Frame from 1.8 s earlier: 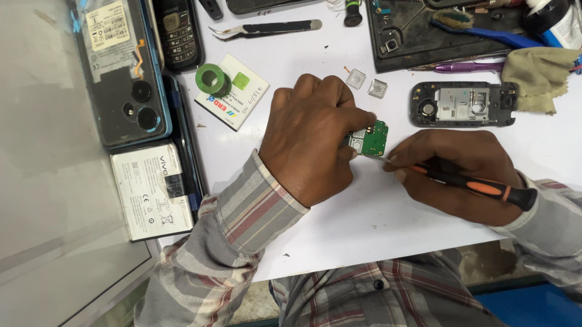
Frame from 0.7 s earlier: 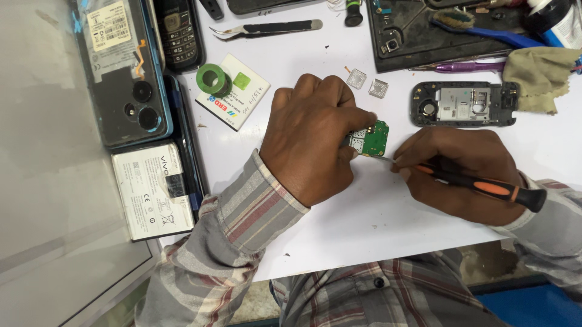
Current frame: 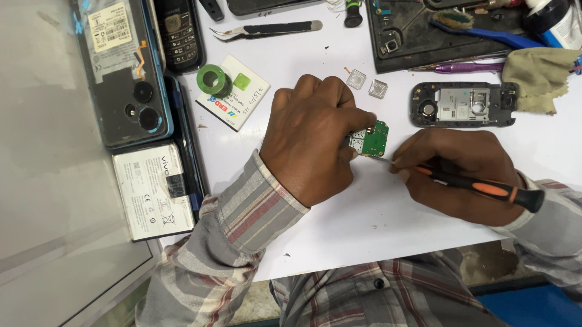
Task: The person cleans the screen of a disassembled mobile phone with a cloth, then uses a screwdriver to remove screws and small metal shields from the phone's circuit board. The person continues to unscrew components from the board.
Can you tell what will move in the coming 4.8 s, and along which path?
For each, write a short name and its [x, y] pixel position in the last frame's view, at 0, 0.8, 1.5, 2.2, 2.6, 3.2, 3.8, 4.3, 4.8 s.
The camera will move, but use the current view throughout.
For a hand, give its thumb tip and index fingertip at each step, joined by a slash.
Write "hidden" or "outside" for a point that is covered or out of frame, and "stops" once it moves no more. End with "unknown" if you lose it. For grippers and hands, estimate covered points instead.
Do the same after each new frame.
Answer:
orange and black screwdriver: [467, 183] [469, 183] [468, 182] [506, 152] [448, 132] [503, 131] [463, 154] [456, 154] [456, 155]
green phone circuit board: [356, 138] [356, 138] [356, 138] [346, 131] [341, 128] [357, 121] [357, 126] stops
black phone inner housing frame: [464, 104] [464, 104] [464, 104] [464, 104] [449, 103] [479, 105] [494, 103] stops
left hand: [343, 156]/[369, 127] [343, 157]/[369, 126] [342, 157]/[369, 127] [346, 157]/[347, 93] [324, 151]/[325, 115] [354, 165]/[324, 120] [358, 180]/[367, 74] [356, 180]/[366, 100] [354, 181]/[364, 103]
right hand: [413, 183]/[406, 170] [413, 182]/[407, 169] [411, 182]/[405, 169] [451, 125]/[449, 112] [415, 135]/[421, 96] [474, 110]/[475, 71] [416, 157]/[415, 139] [413, 159]/[408, 139] [412, 158]/[409, 142]

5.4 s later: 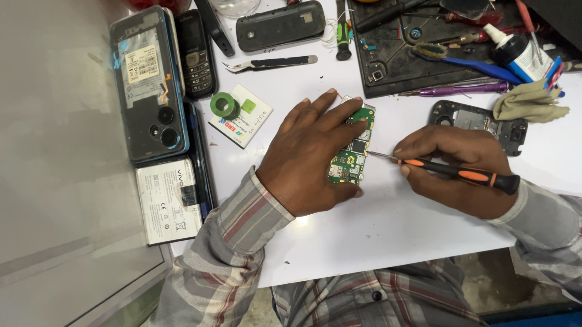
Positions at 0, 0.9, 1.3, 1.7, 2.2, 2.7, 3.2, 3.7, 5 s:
right hand: [409, 175]/[406, 160] [408, 164]/[406, 158] [411, 168]/[409, 157] [409, 164]/[406, 153] [410, 165]/[407, 154] [410, 166]/[406, 154] [414, 168]/[410, 156] [418, 166]/[411, 157] [420, 164]/[411, 154]

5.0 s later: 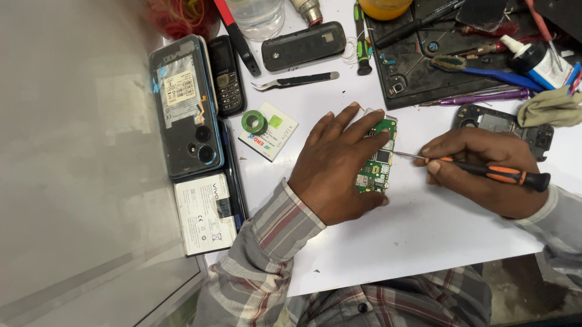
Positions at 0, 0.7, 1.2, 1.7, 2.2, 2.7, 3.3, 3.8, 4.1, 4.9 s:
orange and black screwdriver: [478, 169] [474, 168] [471, 171] [469, 174] [468, 173] [477, 166] [468, 176] [466, 176] [466, 173] [466, 170]
left hand: [381, 206]/[384, 135] [380, 204]/[382, 135] [377, 203]/[380, 134] [377, 204]/[379, 133] [377, 204]/[378, 134] [365, 207]/[378, 122] [376, 201]/[375, 123] [376, 203]/[374, 124] unknown
right hand: [439, 170]/[429, 159] [435, 168]/[426, 158] [430, 174]/[425, 165] [430, 177]/[424, 166] [428, 176]/[423, 166] [433, 166]/[429, 151] [432, 182]/[427, 169] [429, 180]/[425, 169] [429, 178]/[425, 168] [430, 172]/[424, 162]

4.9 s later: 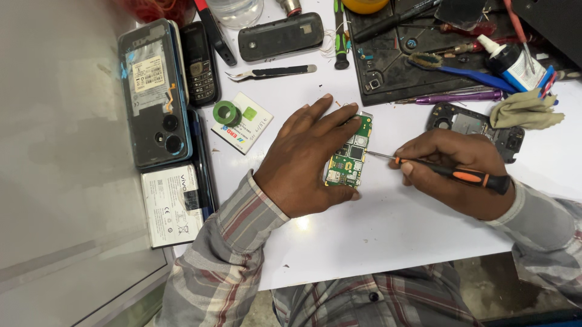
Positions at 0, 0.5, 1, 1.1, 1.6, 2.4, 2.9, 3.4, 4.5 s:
orange and black screwdriver: [445, 170] [444, 168] [443, 172] [443, 172] [444, 172] [445, 171] [451, 163] [446, 171] [455, 159]
left hand: [356, 200]/[356, 121] [355, 200]/[357, 121] [354, 200]/[356, 122] [355, 200]/[356, 123] [355, 201]/[357, 122] [355, 201]/[355, 122] [352, 200]/[361, 120] [350, 199]/[361, 125] [330, 157]/[344, 96]
right hand: [411, 171]/[405, 161] [410, 171]/[404, 159] [410, 177]/[405, 162] [410, 178]/[404, 162] [411, 175]/[404, 161] [410, 173]/[405, 160] [414, 166]/[409, 152] [410, 174]/[406, 161] [416, 158]/[416, 138]

